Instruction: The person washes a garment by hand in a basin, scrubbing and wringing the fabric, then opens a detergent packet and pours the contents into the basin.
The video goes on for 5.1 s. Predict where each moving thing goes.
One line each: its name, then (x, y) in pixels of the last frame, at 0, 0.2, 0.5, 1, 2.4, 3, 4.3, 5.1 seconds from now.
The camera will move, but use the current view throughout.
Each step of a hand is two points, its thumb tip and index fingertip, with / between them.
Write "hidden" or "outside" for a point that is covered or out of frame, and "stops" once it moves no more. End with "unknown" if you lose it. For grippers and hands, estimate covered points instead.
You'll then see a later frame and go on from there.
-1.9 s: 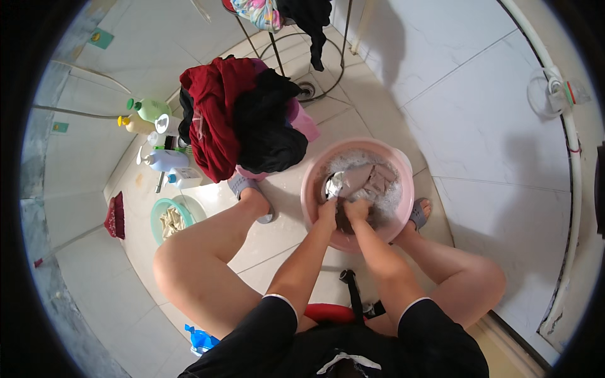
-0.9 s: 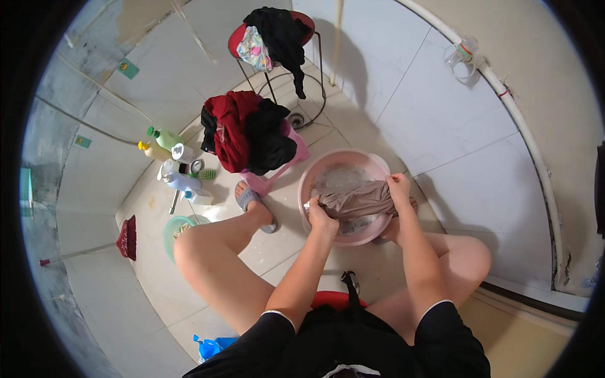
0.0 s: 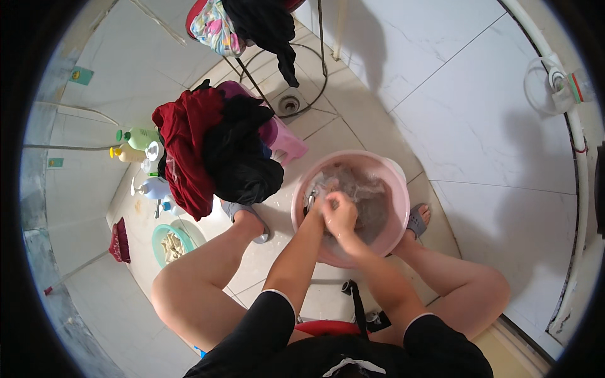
left hand: (332, 184)/(341, 186) (340, 190)/(343, 189) (334, 196)/(335, 196) (328, 185)/(341, 188) (331, 199)/(336, 194) (330, 196)/(335, 196) (322, 205)/(331, 201) (304, 193)/(310, 190)
right hand: (325, 202)/(329, 197) (345, 191)/(350, 183) (348, 206)/(350, 195) (319, 211)/(325, 207) (364, 182)/(373, 181) (351, 193)/(361, 188) (345, 223)/(349, 210) (397, 192)/(398, 181)

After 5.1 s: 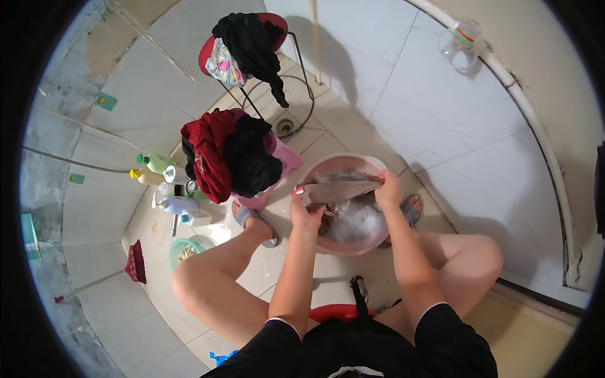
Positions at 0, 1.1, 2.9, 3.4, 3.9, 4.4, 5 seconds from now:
taupe garment: (339, 193) (342, 197) (337, 197) (343, 198) (341, 199) (364, 190) (347, 204)
left hand: (301, 193)/(307, 192) (331, 200)/(328, 201) (326, 186)/(334, 193) (338, 201)/(327, 191) (320, 210)/(315, 204) (333, 178)/(325, 169) (339, 231)/(339, 228)
right hand: (382, 185)/(381, 175) (340, 190)/(345, 195) (328, 194)/(331, 183) (351, 187)/(356, 178) (353, 194)/(358, 184) (407, 163)/(405, 160) (351, 206)/(352, 204)

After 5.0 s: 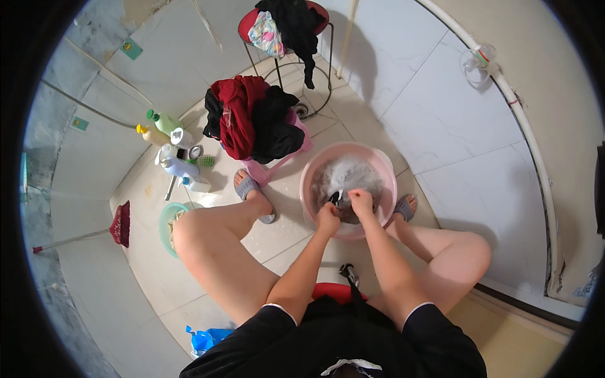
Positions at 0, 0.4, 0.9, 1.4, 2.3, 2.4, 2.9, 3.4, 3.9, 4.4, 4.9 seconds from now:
taupe garment: (345, 190) (343, 194) (345, 198) (342, 170) (346, 192) (348, 185) (339, 182) (342, 188) (352, 168) (356, 170) (378, 165)
left hand: (335, 215)/(336, 212) (346, 220)/(345, 218) (344, 186)/(350, 179) (357, 175)/(383, 145) (334, 157)/(343, 164) (333, 150)/(343, 158) (317, 153)/(330, 157) (335, 166)/(343, 172) (333, 181)/(326, 176) (307, 148)/(318, 149) (323, 160)/(326, 161)
right hand: (348, 193)/(349, 192) (344, 200)/(348, 197) (366, 216)/(358, 210) (360, 180)/(354, 164) (341, 166)/(350, 179) (356, 146)/(360, 155) (354, 181)/(344, 159) (333, 176)/(344, 185) (383, 137)/(401, 155) (401, 160)/(397, 158) (429, 134)/(411, 135)

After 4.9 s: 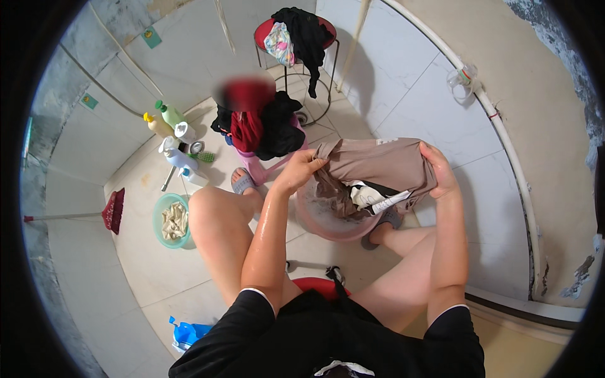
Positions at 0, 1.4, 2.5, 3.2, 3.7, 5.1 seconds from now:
taupe garment: (373, 172) (335, 203) (335, 203) (335, 203) (335, 203) (345, 202)
handful of white detergent powder: hidden hidden hidden (210, 345) (142, 330) (331, 171)
left hand: (326, 159)/(329, 162) (256, 203)/(247, 176) (216, 330)/(211, 330) (207, 345)/(207, 343) (138, 332)/(139, 329) (328, 163)/(330, 165)
right hand: (421, 143)/(406, 144) (305, 193)/(300, 188) (196, 332)/(198, 334) (190, 331)/(191, 331) (155, 292)/(153, 290) (353, 188)/(359, 191)

